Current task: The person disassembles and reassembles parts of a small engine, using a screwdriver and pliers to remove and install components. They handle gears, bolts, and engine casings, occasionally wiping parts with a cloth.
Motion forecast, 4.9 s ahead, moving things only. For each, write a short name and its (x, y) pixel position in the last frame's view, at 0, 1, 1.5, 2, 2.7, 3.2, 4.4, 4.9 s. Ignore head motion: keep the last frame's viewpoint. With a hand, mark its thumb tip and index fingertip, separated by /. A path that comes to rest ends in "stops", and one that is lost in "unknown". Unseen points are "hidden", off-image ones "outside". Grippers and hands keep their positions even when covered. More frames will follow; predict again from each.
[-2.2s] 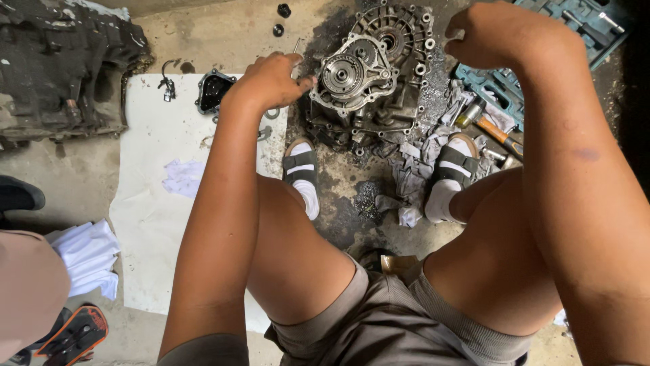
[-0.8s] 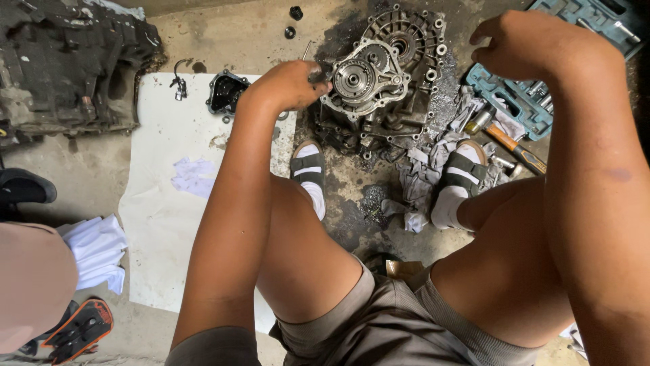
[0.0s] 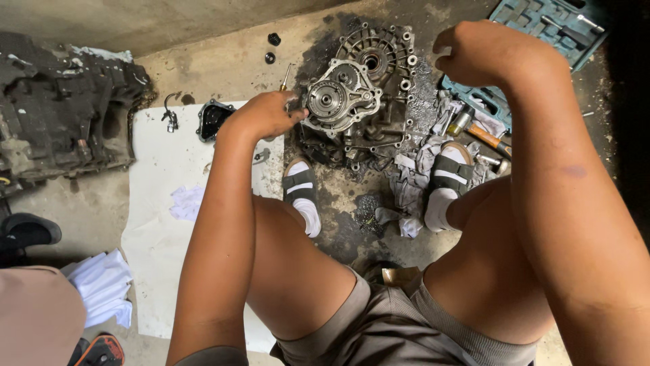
left hand: (306, 115)/(293, 91) (307, 135)/(297, 115) (317, 134)/(307, 117) (312, 135)/(302, 121) (303, 136)/(294, 119) stops
right hand: (444, 65)/(437, 55) (581, 10)/(582, 8) (564, 14)/(565, 23) (546, 13)/(551, 19) (529, 27)/(535, 15) (526, 25)/(535, 15) (523, 33)/(529, 22) (518, 38)/(525, 22)

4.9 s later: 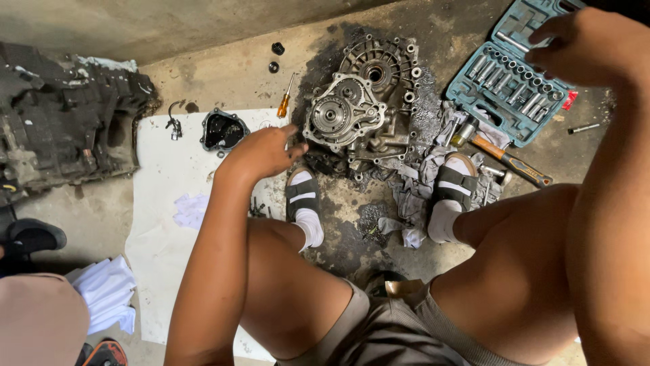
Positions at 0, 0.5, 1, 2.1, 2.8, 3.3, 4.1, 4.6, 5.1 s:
orange-handled long-nose pliers: hidden hidden hidden hidden hidden (245, 181) (238, 172) (237, 174) (241, 239)
left hand: (304, 150)/(295, 132) (315, 155)/(311, 111) (316, 146)/(314, 121) (317, 141)/(316, 121) (185, 121)/(167, 95) (248, 205)/(227, 198) (274, 173)/(275, 162) (258, 170)/(257, 164) (98, 265)/(183, 273)
right hand: (524, 57)/(531, 39) (490, 124)/(476, 114) (416, 156)/(409, 151) (414, 166)/(407, 163) (474, 170)/(467, 167) (514, 213)/(509, 211) (480, 224)/(481, 224) (487, 224)/(485, 222) (457, 274)/(464, 229)

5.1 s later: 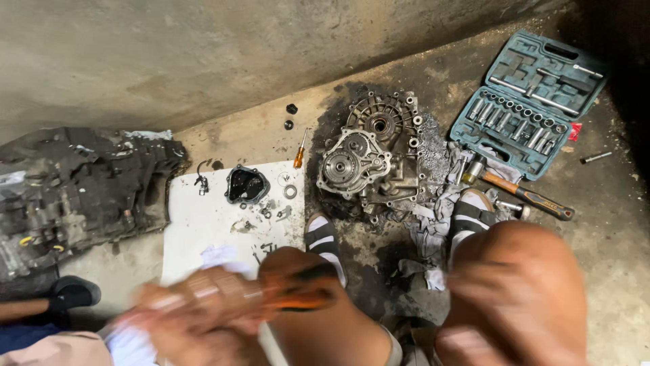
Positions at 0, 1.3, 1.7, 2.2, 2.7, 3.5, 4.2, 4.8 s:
orange-handled long-nose pliers: (259, 296) (395, 237) (388, 221) (387, 222) (399, 219) (439, 188) stops
left hand: (137, 325)/(208, 330) (358, 159)/(354, 155) (354, 162)/(351, 161) (354, 161)/(352, 160) (355, 161)/(351, 160) (362, 163)/(356, 160) stops
right hand: (466, 324)/(469, 277) (388, 254)/(393, 247) (385, 233)/(392, 227) (386, 236)/(395, 234) (402, 240)/(409, 228) (446, 204)/(458, 209) (450, 203)/(465, 214) (457, 202)/(475, 209)

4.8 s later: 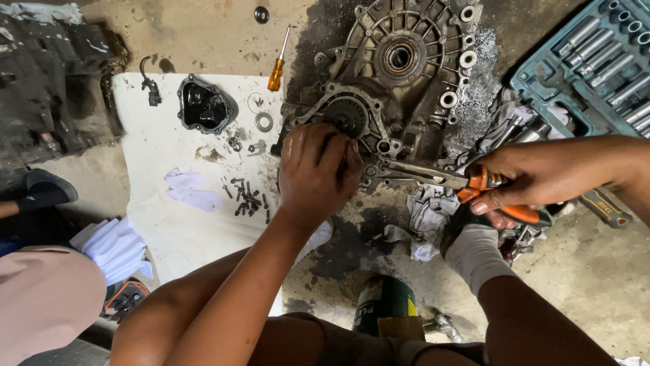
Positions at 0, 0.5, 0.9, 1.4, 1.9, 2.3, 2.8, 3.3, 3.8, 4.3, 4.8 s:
orange-handled long-nose pliers: (467, 183) (480, 171) (480, 161) (470, 182) (484, 198) (422, 207) (386, 191) (372, 188) (371, 194) (393, 213) (403, 213)
left hand: (351, 146)/(345, 137) (353, 145)/(346, 137) (357, 143)/(348, 138) (356, 143)/(347, 138) (359, 134)/(347, 130) (353, 120)/(346, 118) (338, 116)/(330, 110) (336, 116)/(328, 115) (337, 117)/(327, 113) (343, 119)/(332, 120) (341, 153)/(343, 122)
right hand: (480, 209)/(502, 221) (485, 192)/(499, 191) (486, 188)/(503, 183) (453, 207)/(463, 204) (464, 227)/(473, 237) (403, 231)/(402, 213) (377, 217)/(389, 208) (367, 222)/(380, 209) (362, 217)/(378, 206) (374, 217)/(379, 206) (379, 215)/(384, 211)

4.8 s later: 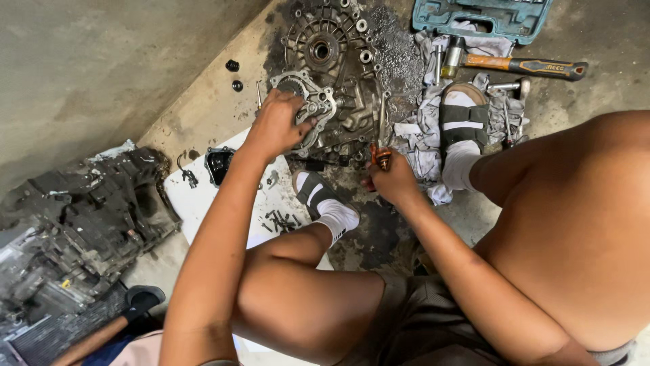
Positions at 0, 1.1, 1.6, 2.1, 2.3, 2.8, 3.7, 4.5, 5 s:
orange-handled long-nose pliers: (382, 148) (380, 154) (394, 152) (392, 153) (393, 156) (386, 158) (359, 153) (355, 149) (362, 151)
left hand: (312, 126)/(302, 105) (312, 122)/(304, 108) (312, 120)/(304, 107) (300, 115)/(275, 85) (307, 149)/(275, 95) (298, 147)/(279, 92) (283, 101)/(278, 110) (283, 88)/(275, 107) (287, 86)/(279, 108)
right hand: (365, 159)/(368, 155) (371, 169)/(373, 165) (380, 166)/(377, 163) (376, 164)/(375, 160) (376, 166)/(376, 162) (368, 168)/(368, 166) (346, 169)/(351, 166) (342, 164)/(345, 154) (355, 163)/(360, 151)

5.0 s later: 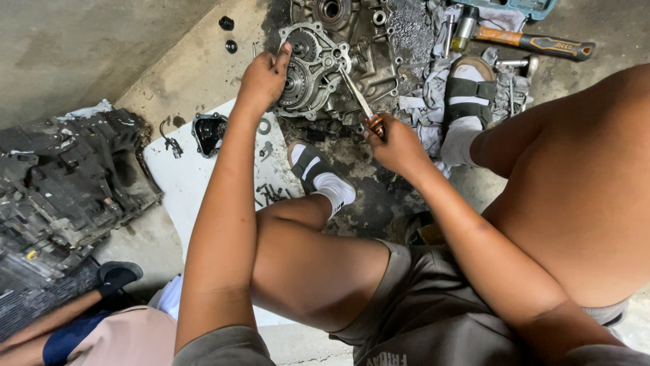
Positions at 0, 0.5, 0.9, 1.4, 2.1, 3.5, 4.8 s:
orange-handled long-nose pliers: (371, 118) (371, 113) (369, 102) (358, 101) (372, 108) (404, 56) (420, 44)
left hand: (294, 42)/(281, 68) (290, 39)/(281, 61) (288, 44)/(283, 61) (287, 48)/(282, 66) (289, 49)/(281, 63) (288, 45)/(283, 61) (290, 58)/(286, 73)
right hand: (363, 130)/(368, 119) (371, 131)/(372, 106) (355, 107)/(366, 91) (344, 103)/(354, 98) (355, 117)/(370, 114) (407, 84)/(432, 82) (432, 63)/(449, 52)

